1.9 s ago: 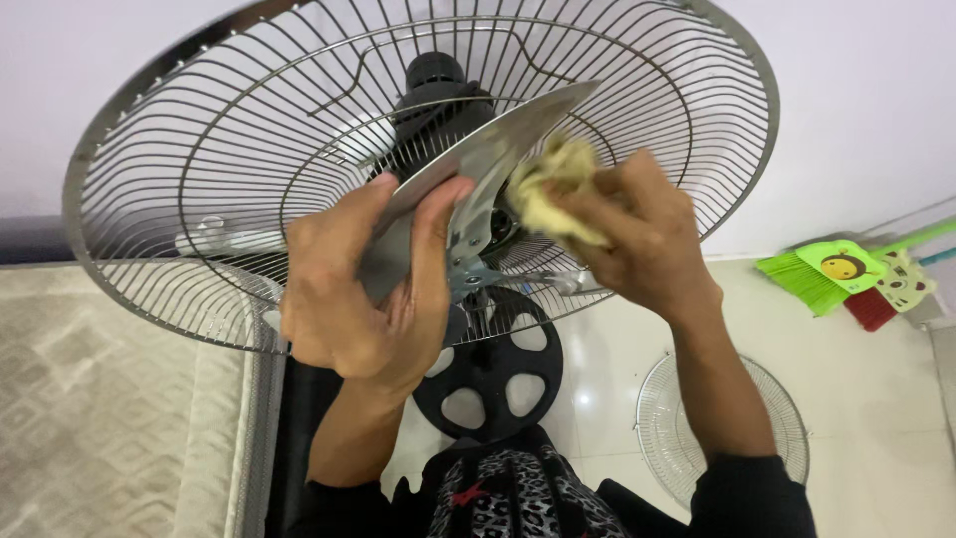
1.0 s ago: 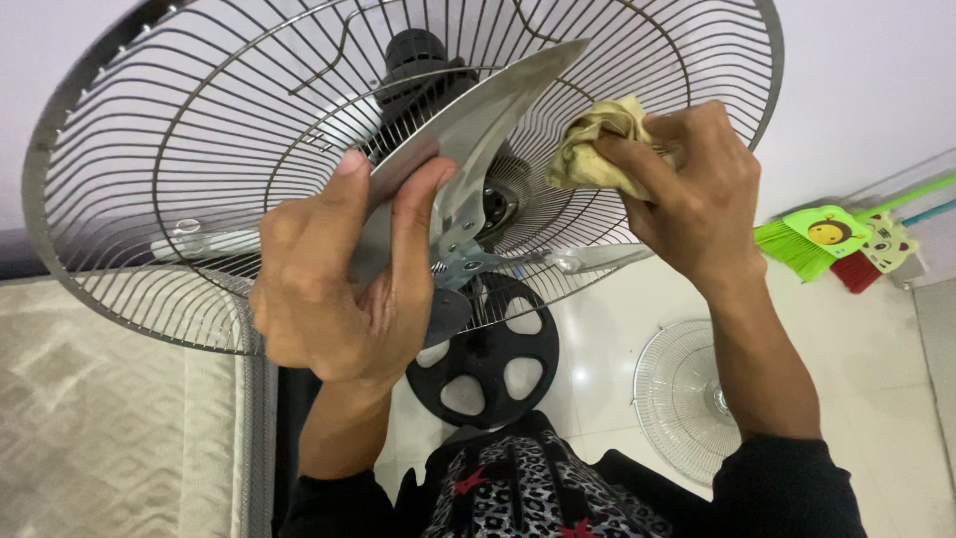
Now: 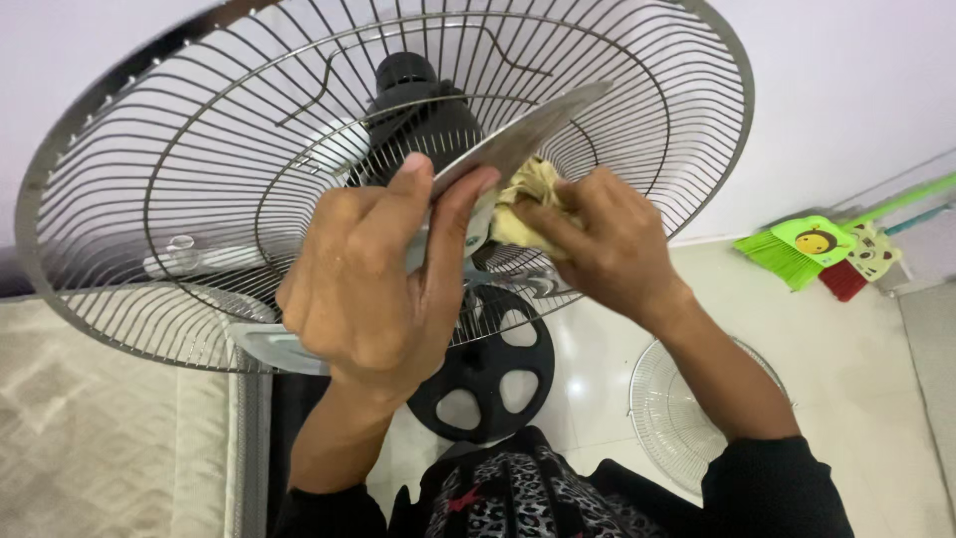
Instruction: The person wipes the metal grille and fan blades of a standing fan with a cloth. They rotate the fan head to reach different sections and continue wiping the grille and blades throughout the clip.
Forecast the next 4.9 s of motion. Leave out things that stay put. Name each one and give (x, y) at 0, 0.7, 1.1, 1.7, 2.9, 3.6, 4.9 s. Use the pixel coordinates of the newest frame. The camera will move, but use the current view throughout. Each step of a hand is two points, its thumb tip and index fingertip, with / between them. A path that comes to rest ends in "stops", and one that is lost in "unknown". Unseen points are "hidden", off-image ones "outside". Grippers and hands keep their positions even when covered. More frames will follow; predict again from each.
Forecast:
yellow cloth: (526, 205) (625, 153) (539, 207) (670, 160) (682, 162) (549, 216) (598, 212)
metal three-blade fan propeller: (472, 236) (470, 236) (486, 235) (486, 243) (494, 238) (499, 247) (532, 240)
left hand: (478, 172)/(410, 163) (470, 165)/(409, 156) (506, 167)/(456, 138) (492, 191)/(429, 187) (493, 183)/(448, 165) (510, 203)/(464, 164) (533, 185)/(524, 134)
right hand: (539, 224)/(528, 206) (611, 180)/(632, 153) (560, 223)/(537, 201) (653, 175)/(682, 150) (673, 188)/(682, 163) (559, 238)/(549, 217) (597, 238)/(611, 202)

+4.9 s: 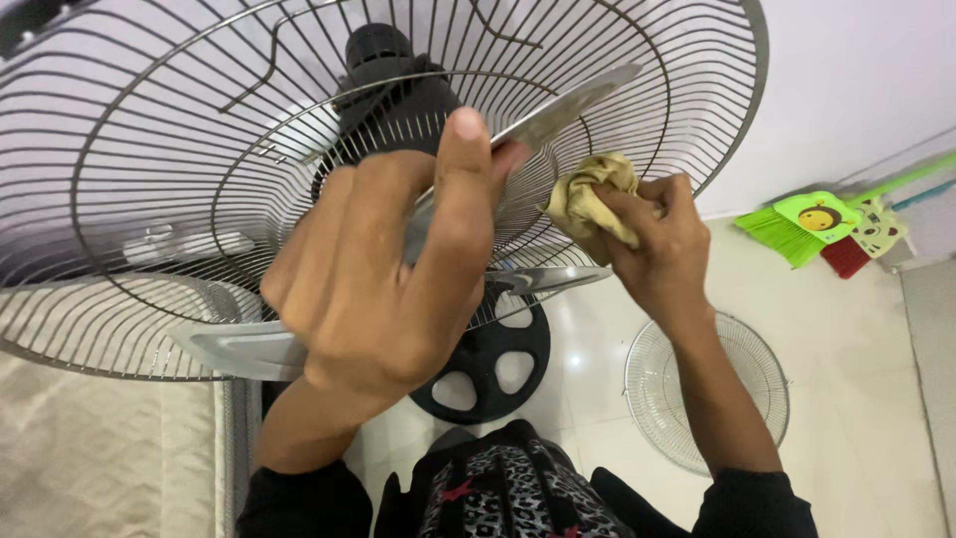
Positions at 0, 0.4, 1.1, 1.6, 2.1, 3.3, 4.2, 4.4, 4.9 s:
yellow cloth: (592, 199) (525, 217) (608, 174) (668, 159) (602, 216) (597, 226) (579, 206) (535, 208) (575, 211)
metal three-blade fan propeller: (493, 247) (445, 266) (469, 254) (469, 264) (474, 255) (459, 275) (437, 254) (433, 260) (428, 272)
left hand: (497, 174)/(477, 110) (441, 273)/(320, 246) (460, 237)/(437, 230) (457, 242)/(460, 221) (466, 230)/(455, 216) (462, 263)/(440, 265) (500, 249)/(414, 234) (513, 271)/(414, 236) (492, 264)/(415, 242)
right hand: (589, 227)/(606, 188) (538, 244)/(538, 211) (600, 200)/(623, 173) (658, 181)/(682, 158) (610, 229)/(618, 201) (597, 237)/(593, 217) (581, 227)/(578, 213) (531, 229)/(541, 205) (592, 222)/(589, 211)

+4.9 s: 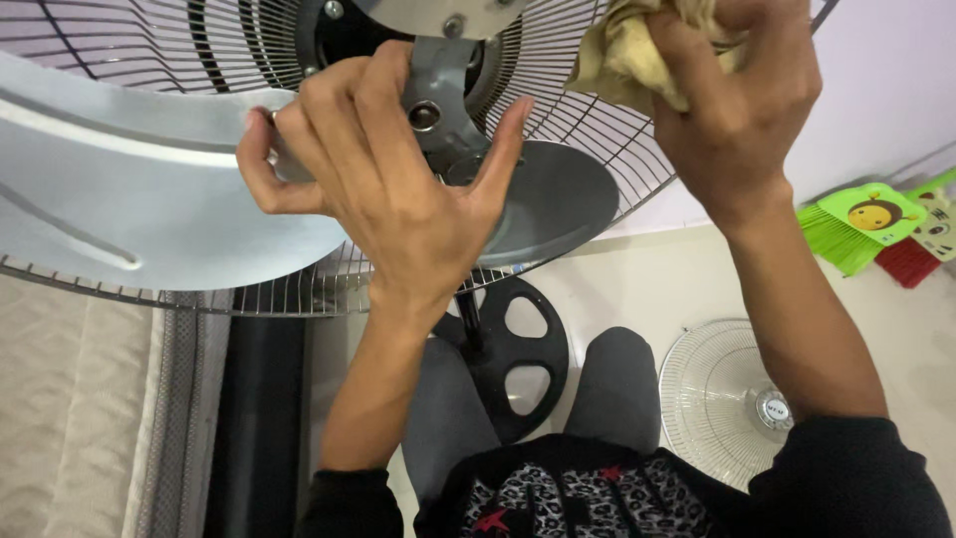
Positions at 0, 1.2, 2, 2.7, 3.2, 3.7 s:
yellow cloth: (642, 52) (611, 78) (590, 127) (565, 139) (577, 191) (554, 166)
metal three-blade fan propeller: (426, 117) (433, 95) (448, 81) (462, 84) (472, 64) (461, 77)
left hand: (527, 101)/(403, 56) (557, 184)/(539, 178) (564, 220)/(499, 180) (515, 240)/(445, 178) (502, 236)/(444, 168) (490, 253)/(445, 215)
right hand: (666, 76)/(670, 33) (636, 118)/(630, 68) (604, 157)/(614, 112) (579, 172)/(582, 139) (585, 215)/(590, 178) (557, 194)/(565, 151)

